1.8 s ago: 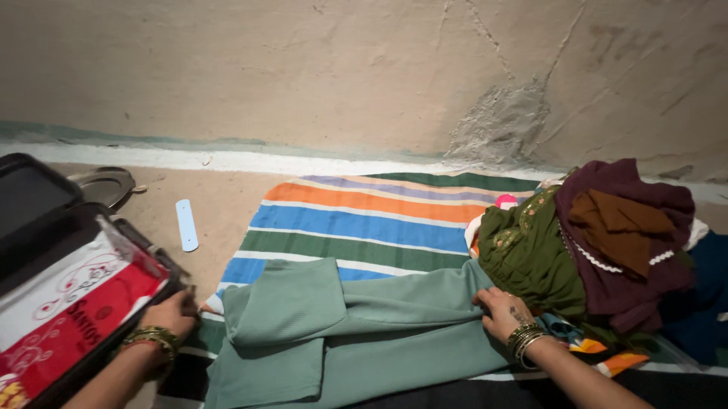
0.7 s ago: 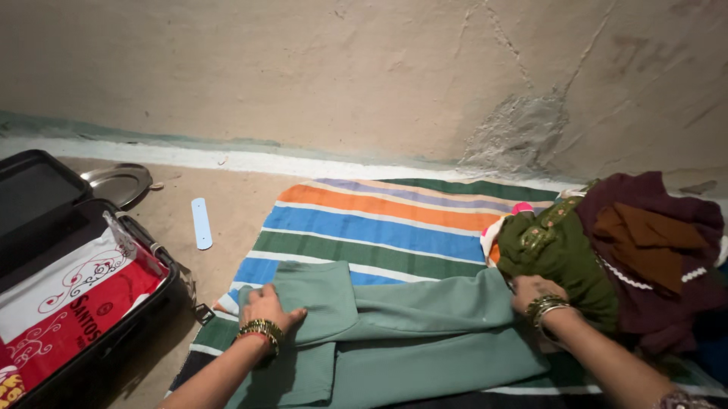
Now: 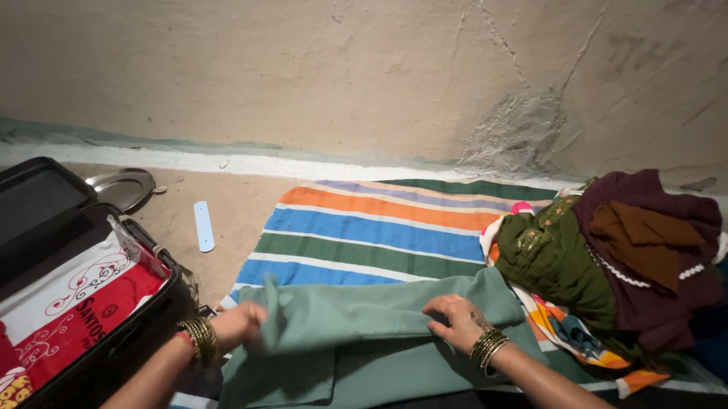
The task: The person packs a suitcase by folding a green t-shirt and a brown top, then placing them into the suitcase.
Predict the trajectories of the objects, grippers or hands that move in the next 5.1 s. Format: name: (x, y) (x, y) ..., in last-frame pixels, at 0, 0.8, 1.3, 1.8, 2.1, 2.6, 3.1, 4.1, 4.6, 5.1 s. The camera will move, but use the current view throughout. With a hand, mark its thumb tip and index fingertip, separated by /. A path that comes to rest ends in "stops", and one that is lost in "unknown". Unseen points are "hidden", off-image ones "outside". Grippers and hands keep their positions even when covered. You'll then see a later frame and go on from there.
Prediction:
left hand: (259, 343)/(266, 338) (269, 314)/(238, 306) (265, 314)/(247, 317) (254, 293)/(245, 284) (266, 312)/(241, 291) (277, 302)/(267, 273) (323, 331)/(309, 298) (320, 284)/(324, 254) (318, 322)/(306, 293) (327, 292)/(317, 282)
right hand: (432, 324)/(428, 311) (486, 298)/(496, 282) (489, 295)/(505, 295) (493, 276)/(497, 272) (493, 289)/(508, 277) (493, 290)/(503, 270) (444, 307)/(459, 278) (474, 307)/(488, 286) (491, 306)/(527, 296) (483, 287)/(494, 276)

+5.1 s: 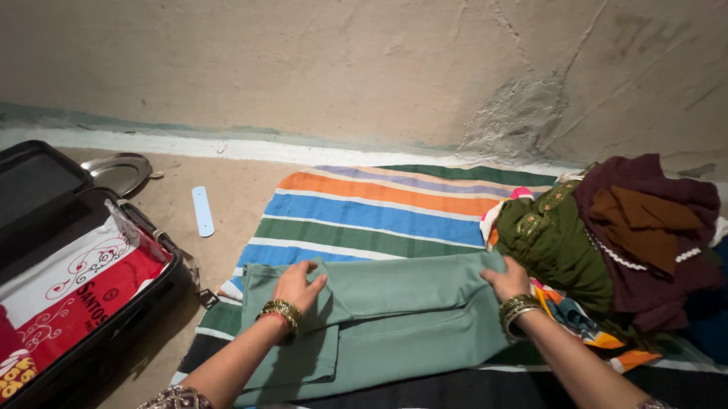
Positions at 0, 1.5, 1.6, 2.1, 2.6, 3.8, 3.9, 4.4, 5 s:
green t-shirt: (379, 322) (311, 326) (309, 327) (340, 315) (331, 321) (343, 317) (343, 312) (255, 259) outside
left hand: (322, 278)/(312, 268) (259, 307)/(257, 293) (260, 309)/(257, 294) (302, 317)/(276, 300) (290, 339)/(255, 298) (308, 290)/(318, 298) (301, 298)/(315, 306) (222, 263)/(284, 254) outside
right hand: (479, 272)/(490, 260) (362, 309)/(377, 274) (357, 314)/(365, 273) (394, 303)/(399, 273) (373, 344)/(370, 301) (375, 302)/(372, 281) (373, 295)/(367, 273) (260, 256)/(225, 228) outside

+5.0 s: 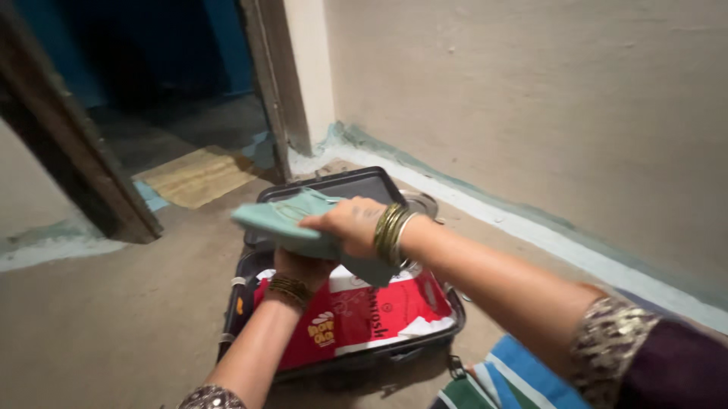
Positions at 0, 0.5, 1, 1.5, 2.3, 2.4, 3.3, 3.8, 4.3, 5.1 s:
green t-shirt: (305, 227) (301, 291) (294, 291) (294, 290) (300, 295) (370, 313) stops
left hand: (288, 219)/(325, 213) (273, 323)/(255, 321) (260, 340)/(232, 315) (281, 320)/(261, 299) (348, 294)/(342, 278) (390, 301)/(386, 282) outside outside outside outside
right hand: (346, 243)/(302, 230) (359, 315)/(334, 301) (402, 320)/(382, 305) (397, 332)/(389, 315) (444, 367)/(427, 332) (474, 384)/(457, 347) outside unknown

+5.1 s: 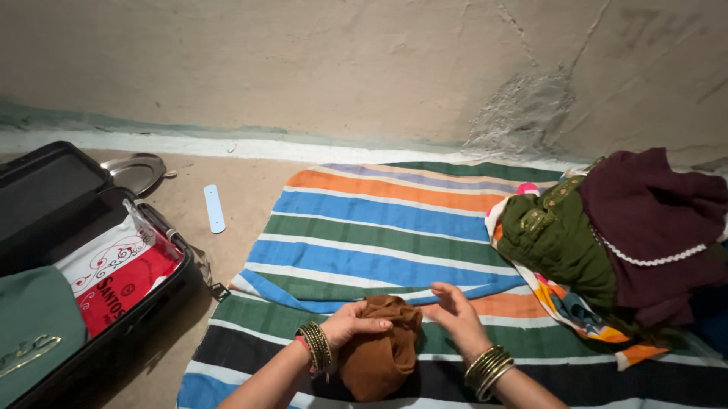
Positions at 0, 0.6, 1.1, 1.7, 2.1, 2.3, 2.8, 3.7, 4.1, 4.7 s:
brown top: (381, 344) (422, 300) (412, 282) (389, 294) (396, 270) (392, 276) (400, 295) (405, 321) (403, 327) (404, 307)
left hand: (386, 323)/(394, 307) (329, 278)/(330, 274) (414, 347)/(412, 317) (365, 253)/(381, 252) (388, 246)/(394, 234) (381, 247)/(384, 232) (324, 252)/(321, 251) (372, 323)/(365, 313) (332, 324)/(327, 304) (319, 324)/(321, 322)
right hand: (427, 310)/(428, 290) (488, 281)/(486, 288) (456, 256)/(436, 235) (411, 316)/(415, 293) (377, 319)/(414, 286) (394, 309)/(401, 289) (441, 282)/(433, 286) (427, 308)/(419, 290) (466, 321)/(459, 303) (492, 324)/(482, 314)

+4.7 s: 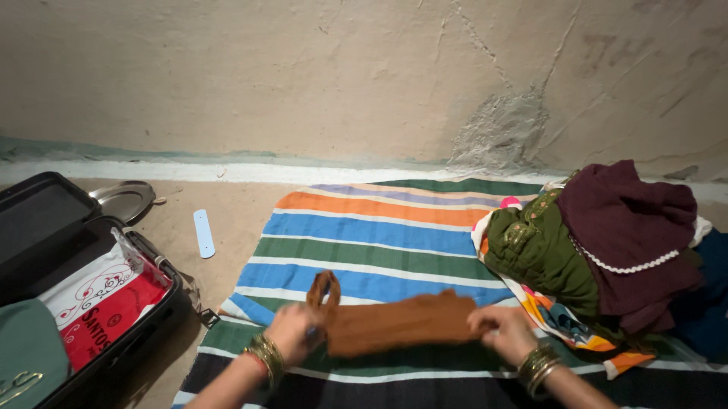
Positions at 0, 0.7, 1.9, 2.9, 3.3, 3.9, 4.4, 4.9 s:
brown top: (398, 323) (405, 330) (395, 333) (438, 329) (441, 329) (439, 328) (428, 338) (421, 345)
left hand: (315, 343)/(317, 341) (379, 342)/(372, 307) (312, 300)/(298, 308) (390, 334)/(389, 337) (412, 336)/(402, 332) (404, 332)/(403, 325) (371, 320)/(375, 327) (367, 322)/(368, 330)
right hand: (486, 337)/(476, 327) (389, 359)/(394, 321) (398, 340)/(413, 304) (464, 324)/(473, 301) (470, 325)/(486, 294) (416, 338)/(439, 305) (414, 375)/(399, 346) (453, 306)/(478, 301)

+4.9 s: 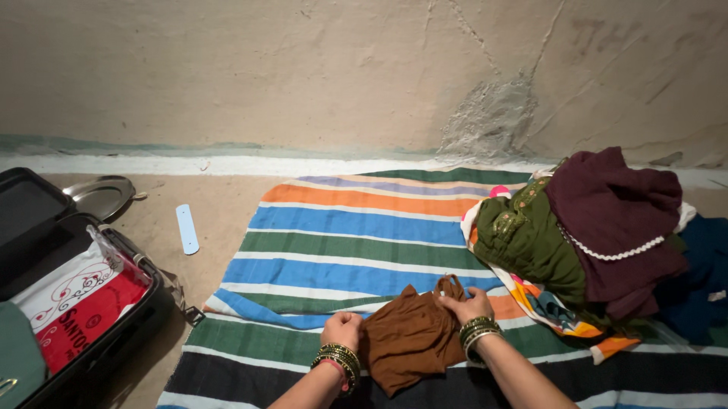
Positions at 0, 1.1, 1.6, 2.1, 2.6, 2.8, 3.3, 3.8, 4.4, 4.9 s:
brown top: (412, 337) (395, 347) (400, 345) (408, 341) (410, 338) (411, 336) (362, 312) (273, 291) (88, 276) (109, 318)
left hand: (357, 316)/(359, 323) (367, 291)/(376, 304) (406, 277)/(404, 306) (392, 331)/(374, 305) (378, 336)/(360, 323) (388, 339)/(379, 330) (359, 274)/(353, 272) (261, 300)/(276, 279) (76, 284)/(93, 263) (74, 314)/(73, 297)
right hand: (444, 297)/(468, 291) (390, 325)/(394, 316) (405, 329)/(409, 317) (442, 321)/(446, 305) (396, 344)/(408, 306) (393, 339)/(409, 305) (372, 304)/(366, 265) (282, 263)/(268, 258) (256, 262)/(258, 259) (241, 275)/(240, 274)

